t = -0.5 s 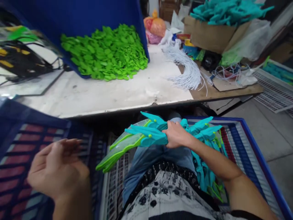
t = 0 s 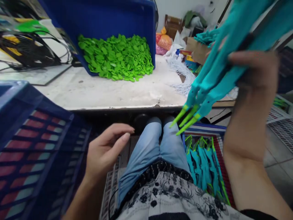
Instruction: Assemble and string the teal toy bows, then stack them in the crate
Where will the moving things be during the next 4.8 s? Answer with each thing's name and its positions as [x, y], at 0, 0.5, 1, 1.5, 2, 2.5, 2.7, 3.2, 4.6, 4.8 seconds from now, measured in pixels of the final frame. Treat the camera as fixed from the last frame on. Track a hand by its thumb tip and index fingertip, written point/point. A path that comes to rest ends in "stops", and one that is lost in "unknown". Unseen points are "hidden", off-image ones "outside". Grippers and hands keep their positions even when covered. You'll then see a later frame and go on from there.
teal toy bow with green tips: [233, 40] [174, 116] [160, 128] [157, 123] stops
teal toy bow with green tips: [243, 49] [175, 124] [160, 137] [159, 135] [163, 146] [160, 139] stops
teal toy bow with green tips: [250, 58] [176, 130] [164, 146] [161, 150] [161, 156] stops
small green plastic cap: hidden hidden hidden hidden hidden hidden hidden [147, 91] hidden [159, 122]
left hand: [129, 133]/[132, 130] [165, 138]/[172, 113] [164, 147]/[167, 137] [157, 127]/[157, 119] [160, 130]/[157, 117] [158, 128]/[157, 116] [160, 126]/[157, 115] [155, 123]/[155, 116] [160, 118]/[162, 117] [160, 119]/[161, 117]

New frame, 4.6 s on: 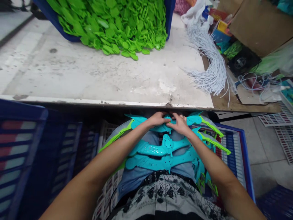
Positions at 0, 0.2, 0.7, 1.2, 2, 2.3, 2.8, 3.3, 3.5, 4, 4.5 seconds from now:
small green plastic cap: hidden hidden [138, 54] [182, 122] [172, 125] [172, 127] [169, 119] [167, 122] [172, 122] stops
white bow string: hidden hidden hidden hidden hidden hidden hidden [232, 87] [232, 91] [231, 113] [226, 116]
left hand: [171, 121]/[171, 116] [169, 120]/[170, 116] [167, 127]/[170, 119] unknown
right hand: [167, 124]/[169, 114] [167, 123]/[167, 116] [135, 58]/[134, 57] [183, 117]/[179, 114] [173, 126]/[171, 123] [170, 128]/[174, 113] [175, 127]/[175, 121] [228, 102]/[225, 100] [231, 106]/[228, 104] [230, 143]/[227, 142] [228, 143]/[225, 142]

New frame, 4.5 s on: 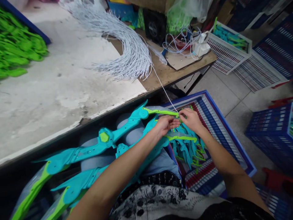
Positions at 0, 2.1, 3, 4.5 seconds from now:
teal toy bow with green tips: [105, 138] [116, 132] [109, 134] [72, 160]
small green plastic cap: [104, 137] [114, 129] hidden hidden
white bow string: [165, 90] [111, 144] [39, 203] [37, 198]
right hand: [181, 114]/[178, 116] [178, 108]/[181, 96] [109, 140]/[88, 142] [94, 148]/[84, 145]

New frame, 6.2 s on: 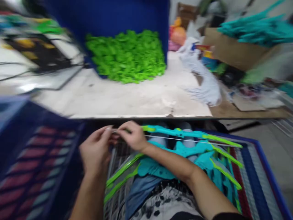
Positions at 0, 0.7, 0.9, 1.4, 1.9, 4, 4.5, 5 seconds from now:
teal toy bow with green tips: [178, 133] [168, 137] [167, 137] [169, 137] [172, 137] hidden hidden hidden
small green plastic cap: [178, 130] [168, 133] [167, 134] [169, 134] [172, 134] hidden hidden hidden
white bow string: [179, 140] [175, 145] [176, 144] [177, 149] [178, 152] hidden hidden hidden
left hand: [112, 130]/[109, 131] [108, 130]/[108, 133] [107, 132]/[108, 132] [118, 132]/[120, 132] [119, 136]/[124, 136] unknown
right hand: [114, 131]/[114, 134] [111, 132]/[102, 131] [112, 131]/[107, 132] [120, 129]/[117, 133] [126, 131]/[125, 134] unknown

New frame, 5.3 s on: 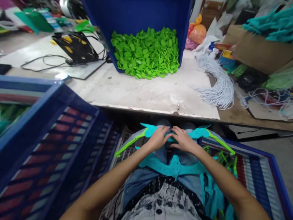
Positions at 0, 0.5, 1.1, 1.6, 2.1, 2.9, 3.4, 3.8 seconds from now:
handful of green plastic caps: hidden [156, 68] [166, 85] [159, 94] stops
small green plastic cap: hidden hidden hidden [170, 93] [178, 105] [175, 133] [177, 134] [174, 131]
left hand: [171, 135]/[172, 129] [171, 134]/[168, 128] [169, 134]/[169, 130] [169, 134]/[169, 132] [172, 129]/[173, 128] [178, 130]/[176, 131] [175, 130]/[176, 127] [172, 141]/[177, 133]
right hand: [171, 143]/[169, 135] [150, 73]/[151, 65] [173, 85]/[170, 84] [167, 96]/[166, 92] [178, 103]/[178, 107] [175, 134]/[179, 131] [172, 133]/[173, 132] [165, 101]/[161, 102]

